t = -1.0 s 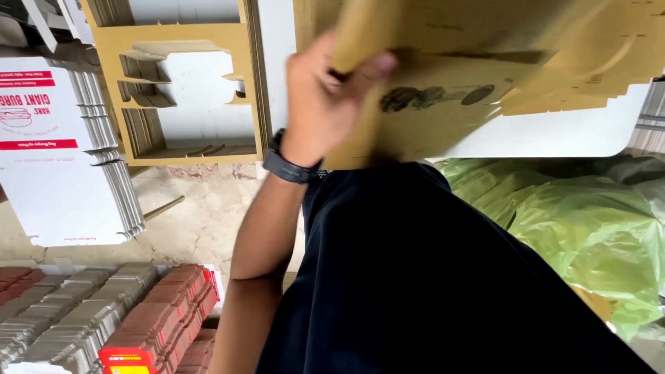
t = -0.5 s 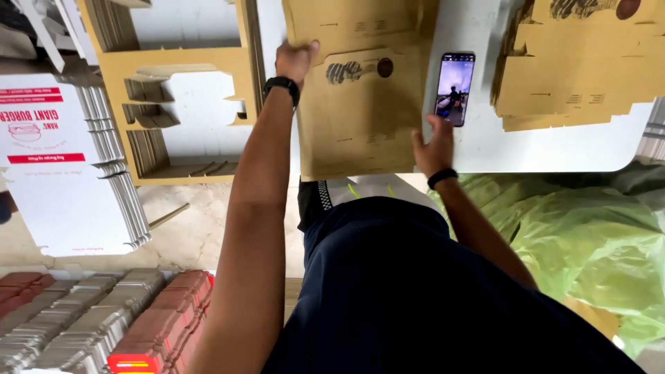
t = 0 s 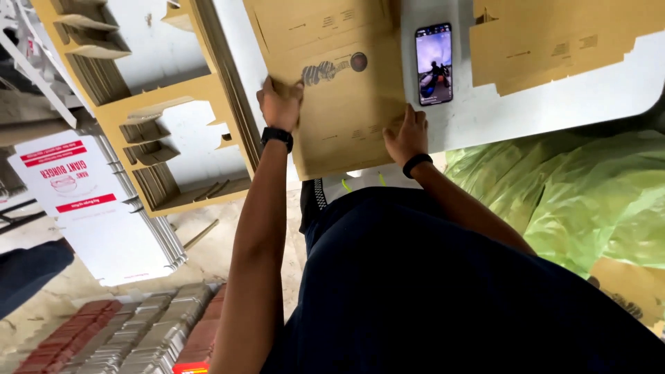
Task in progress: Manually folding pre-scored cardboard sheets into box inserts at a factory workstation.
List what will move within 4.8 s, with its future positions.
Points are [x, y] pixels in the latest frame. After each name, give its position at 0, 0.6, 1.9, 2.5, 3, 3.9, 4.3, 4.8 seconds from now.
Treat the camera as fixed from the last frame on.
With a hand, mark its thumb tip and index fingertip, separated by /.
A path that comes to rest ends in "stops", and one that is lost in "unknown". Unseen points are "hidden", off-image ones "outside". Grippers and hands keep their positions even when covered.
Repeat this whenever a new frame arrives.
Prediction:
stack of printed brown cardboard sheets: [327, 52] [332, 46] [327, 24] [313, 3] [321, 8] [295, 3] [331, 20] [323, 35]
left hand: [301, 86]/[270, 78] [325, 152]/[281, 112] [280, 35]/[255, 37] [293, 44]/[257, 23] [306, 45]/[273, 21] [285, 45]/[242, 36] [301, 110]/[257, 93] [312, 139]/[285, 128]
right hand: [386, 132]/[407, 106] [453, 101]/[491, 65] outside outside outside outside outside [395, 96]/[416, 75]

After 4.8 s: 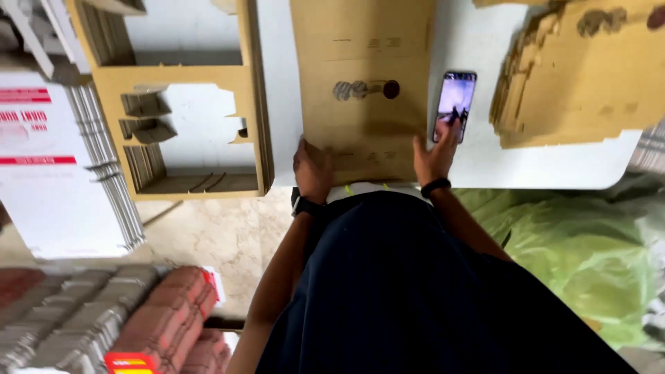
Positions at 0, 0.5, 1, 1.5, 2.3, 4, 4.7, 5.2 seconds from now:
stack of printed brown cardboard sheets: [364, 62] [366, 84] [372, 94] [361, 127] [392, 177] [356, 68] [356, 52] [360, 51]
left hand: [327, 156]/[301, 139] [335, 142]/[322, 132] [343, 154]/[320, 147] [342, 215]/[318, 222] [375, 100]/[358, 79] [355, 170]/[345, 169] [313, 195]/[297, 170] [316, 187]/[296, 168]
right hand: [418, 136]/[442, 123] [410, 166]/[423, 156] [412, 190]/[406, 190] [395, 199]/[400, 199] [411, 241]/[408, 235] unknown

